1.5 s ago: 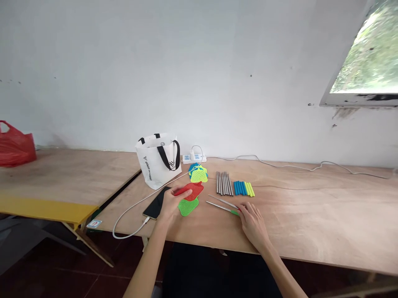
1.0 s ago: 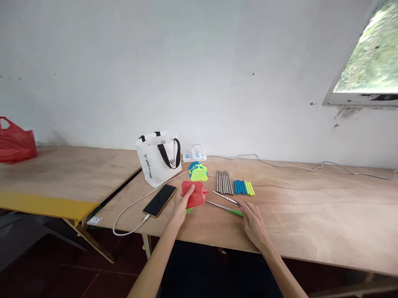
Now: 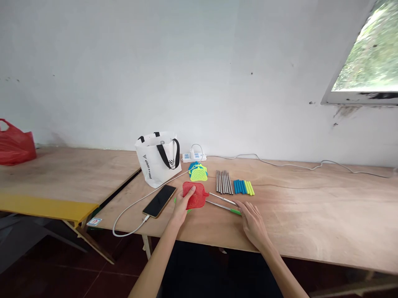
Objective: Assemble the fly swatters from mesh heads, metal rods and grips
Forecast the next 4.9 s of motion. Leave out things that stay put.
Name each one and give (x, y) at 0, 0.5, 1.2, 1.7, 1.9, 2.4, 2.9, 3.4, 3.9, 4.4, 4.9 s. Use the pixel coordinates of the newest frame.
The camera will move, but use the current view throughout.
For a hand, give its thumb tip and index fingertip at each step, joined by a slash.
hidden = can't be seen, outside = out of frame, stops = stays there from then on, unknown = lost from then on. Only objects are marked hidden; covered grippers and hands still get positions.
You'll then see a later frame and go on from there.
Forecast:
red mesh swatter head: (195, 195) (194, 196) (204, 202) (215, 209) (215, 211) (195, 195) (197, 198) stops
green mesh swatter head: (188, 210) (188, 210) (188, 210) (188, 210) (188, 210) (188, 210) (188, 210) (187, 211) (187, 213) (181, 218) (185, 189)
metal rod with red grip: (234, 204) (233, 204) (245, 215) (253, 216) (256, 217) (233, 203) stops
metal rod with green grip: (229, 209) (229, 209) (229, 209) (229, 209) (229, 209) (229, 209) (229, 209) (229, 209) (229, 209) (229, 209) (237, 204)
left hand: (196, 188)/(195, 188) (197, 189)/(195, 188) (210, 197)/(206, 202) (220, 206)/(216, 211) (220, 207)/(217, 211) (198, 191)/(193, 188) (197, 206)/(192, 188) (184, 220)/(184, 202) (186, 220)/(181, 204) (179, 223)/(179, 207) (187, 186)/(186, 181)
right hand: (245, 214)/(233, 202) (248, 216)/(233, 201) (235, 213)/(229, 207) (239, 214)/(232, 215) (237, 215)/(231, 214) (239, 210)/(234, 205) (232, 215)/(229, 211) (233, 213)/(232, 215) (233, 213)/(232, 214) (234, 213)/(232, 214) (241, 209)/(238, 206)

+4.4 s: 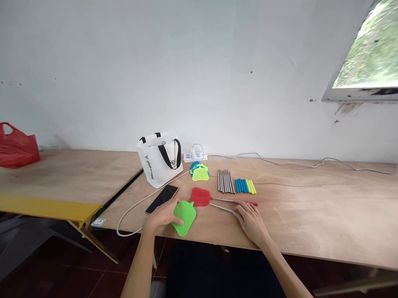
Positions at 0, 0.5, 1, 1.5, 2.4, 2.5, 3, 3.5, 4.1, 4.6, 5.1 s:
green mesh swatter head: (183, 217) (186, 188) (198, 193) (199, 194) (213, 204) (214, 205) (216, 205) (209, 203) (213, 204) stops
metal rod with green grip: (234, 212) (240, 202) (239, 206) (236, 208) (249, 218) (250, 219) stops
left hand: (182, 222)/(182, 206) (189, 185)/(188, 180) (200, 189)/(201, 186) (202, 190)/(202, 189) (218, 201)/(216, 203) (219, 201)/(217, 204) (218, 201)/(216, 203) (213, 198)/(212, 199) (216, 200)/(215, 200) (217, 200)/(215, 200) (221, 206)/(220, 206)
right hand: (236, 211)/(235, 213) (244, 207)/(240, 204) (241, 210)/(234, 203) (240, 212)/(232, 203) (232, 216)/(228, 211) (233, 214)/(231, 215) (234, 214)/(230, 215) (237, 214)/(231, 209) (235, 215)/(229, 210) (235, 215)/(229, 208) (235, 216)/(230, 212)

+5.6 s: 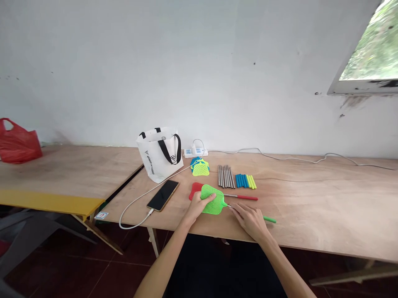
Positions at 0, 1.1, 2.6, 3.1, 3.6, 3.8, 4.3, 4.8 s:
green mesh swatter head: (213, 199) (214, 201) (200, 197) stops
metal rod with green grip: (251, 214) (252, 216) (235, 202) stops
left hand: (217, 195)/(216, 198) (219, 197)/(218, 198) (194, 192)/(195, 187) stops
right hand: (233, 208)/(230, 207) (232, 209)/(231, 210) (254, 207)/(247, 198) (256, 203)/(252, 192) (255, 203)/(252, 195) stops

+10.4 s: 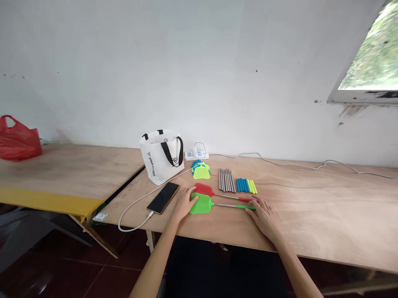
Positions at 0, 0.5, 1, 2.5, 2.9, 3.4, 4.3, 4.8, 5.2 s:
green mesh swatter head: (201, 204) (204, 187) (193, 176) (156, 172) (200, 188) (199, 185) (125, 175) (117, 183) (119, 184)
metal rod with green grip: (234, 206) (239, 199) (227, 203) (223, 204) (232, 212) (230, 213) (228, 193) (225, 199) (228, 200)
left hand: (196, 196)/(198, 189) (196, 187)/(190, 177) (213, 191)/(218, 191) (184, 179)/(194, 182) (227, 201)/(238, 209) (219, 196)/(229, 206) (149, 172)/(156, 180) (141, 177)/(154, 178) (156, 180)/(172, 184)
right hand: (248, 208)/(247, 206) (252, 203)/(250, 203) (235, 211)/(232, 207) (251, 217)/(262, 230) (231, 215)/(230, 222) (229, 215)/(228, 222) (288, 206)/(285, 206) (283, 209)/(282, 210) (284, 211)/(284, 213)

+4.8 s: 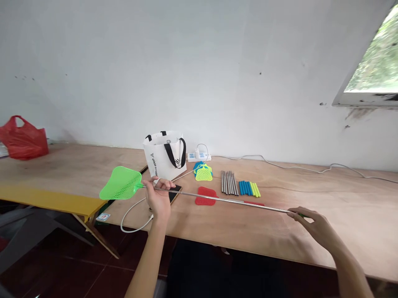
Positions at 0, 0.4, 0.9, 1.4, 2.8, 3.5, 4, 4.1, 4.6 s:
green mesh swatter head: (122, 184) (123, 185) (182, 208) (190, 193) (130, 174) (146, 172) (205, 191) (206, 189) (205, 194)
metal rod with green grip: (228, 201) (231, 203) (232, 217) (228, 217) (220, 205) (226, 202) (235, 213) (233, 214) (229, 214)
left hand: (145, 178)/(158, 180) (160, 181)/(175, 185) (214, 198)/(230, 211) (227, 202)/(243, 212) (157, 173)/(159, 184) (176, 176)/(183, 181) (233, 205)/(243, 210) (230, 204)/(240, 210) (230, 206)/(234, 217)
right hand: (289, 213)/(287, 214) (289, 216)/(289, 217) (242, 216)/(239, 219) (230, 220)/(226, 222) (266, 223)/(276, 238) (271, 219)/(274, 231) (235, 214)/(232, 222) (233, 214)/(231, 224) (232, 218)/(229, 215)

